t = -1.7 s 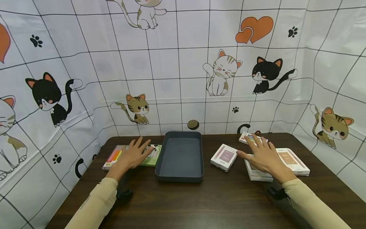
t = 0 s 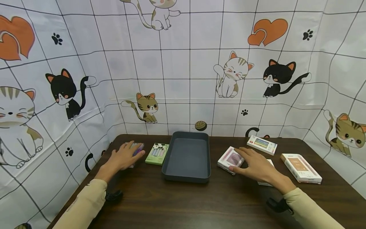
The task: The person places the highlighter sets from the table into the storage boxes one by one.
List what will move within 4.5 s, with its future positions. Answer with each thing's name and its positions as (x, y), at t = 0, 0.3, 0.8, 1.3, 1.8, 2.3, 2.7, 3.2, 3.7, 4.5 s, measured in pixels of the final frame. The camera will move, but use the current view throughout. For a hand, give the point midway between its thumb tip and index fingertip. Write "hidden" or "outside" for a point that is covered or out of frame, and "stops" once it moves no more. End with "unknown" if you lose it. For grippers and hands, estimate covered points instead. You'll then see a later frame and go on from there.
clear pack of rainbow highlighters: (135, 152) (135, 152) (135, 152) (135, 152) (135, 152) (135, 152) (135, 152) (135, 152) (135, 152) (127, 156)
left hand: (141, 147) (136, 148) (132, 149) (129, 150) (125, 151) (129, 153) stops
right hand: (230, 157) (221, 159) (215, 159) (208, 160) (201, 161) (204, 165) (203, 166) (200, 169) (202, 166) (201, 166)

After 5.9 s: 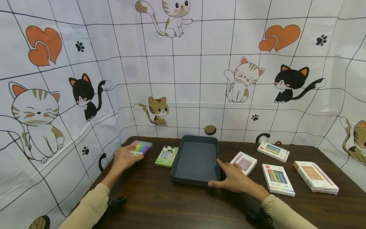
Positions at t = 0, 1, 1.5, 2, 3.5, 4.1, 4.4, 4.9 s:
clear pack of rainbow highlighters: (139, 149) (147, 143) (157, 141) (166, 143) (190, 146) (192, 155) (194, 158) (195, 163)
left hand: (137, 150) (144, 144) (154, 144) (163, 145) (184, 148) (185, 155) (186, 157) (187, 161)

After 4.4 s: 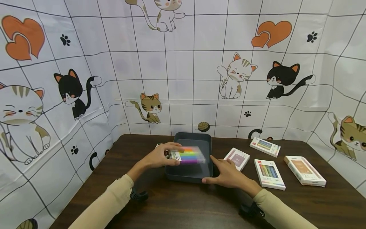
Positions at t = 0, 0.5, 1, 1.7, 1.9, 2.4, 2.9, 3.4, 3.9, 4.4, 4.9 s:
clear pack of rainbow highlighters: (187, 155) (189, 160) (190, 163) (191, 167) stops
left hand: (179, 155) (181, 159) (183, 162) (181, 158) (179, 156) (174, 153) (164, 152) (161, 154) (157, 156) (158, 157) (160, 159)

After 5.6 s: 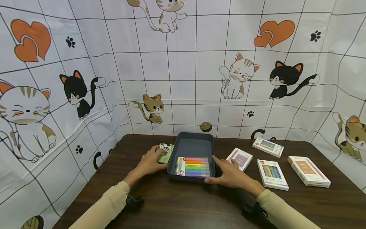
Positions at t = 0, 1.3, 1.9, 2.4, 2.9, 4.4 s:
green cow-print highlighter box: (164, 153) (162, 152) (161, 151) (159, 148) (159, 145) (179, 148)
left hand: (166, 157) (161, 159) (160, 157) (159, 155) (159, 152) (174, 155)

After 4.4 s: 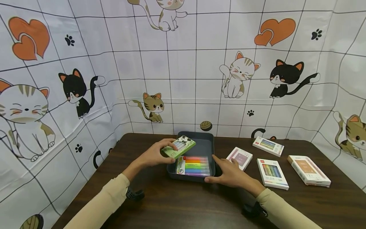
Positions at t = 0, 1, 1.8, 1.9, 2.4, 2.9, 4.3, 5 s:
green cow-print highlighter box: (179, 147) (186, 152) (191, 155) (193, 156) (194, 160) (193, 165) stops
left hand: (174, 155) (178, 160) (182, 162) (184, 162) (185, 164) (184, 162) (169, 158) (169, 161)

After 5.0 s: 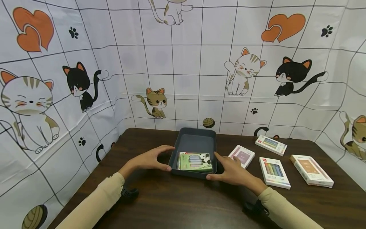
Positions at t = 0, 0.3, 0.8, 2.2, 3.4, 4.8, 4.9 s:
right hand: (209, 163) (209, 163) (209, 163) (226, 158) (239, 158) (235, 160) (235, 159)

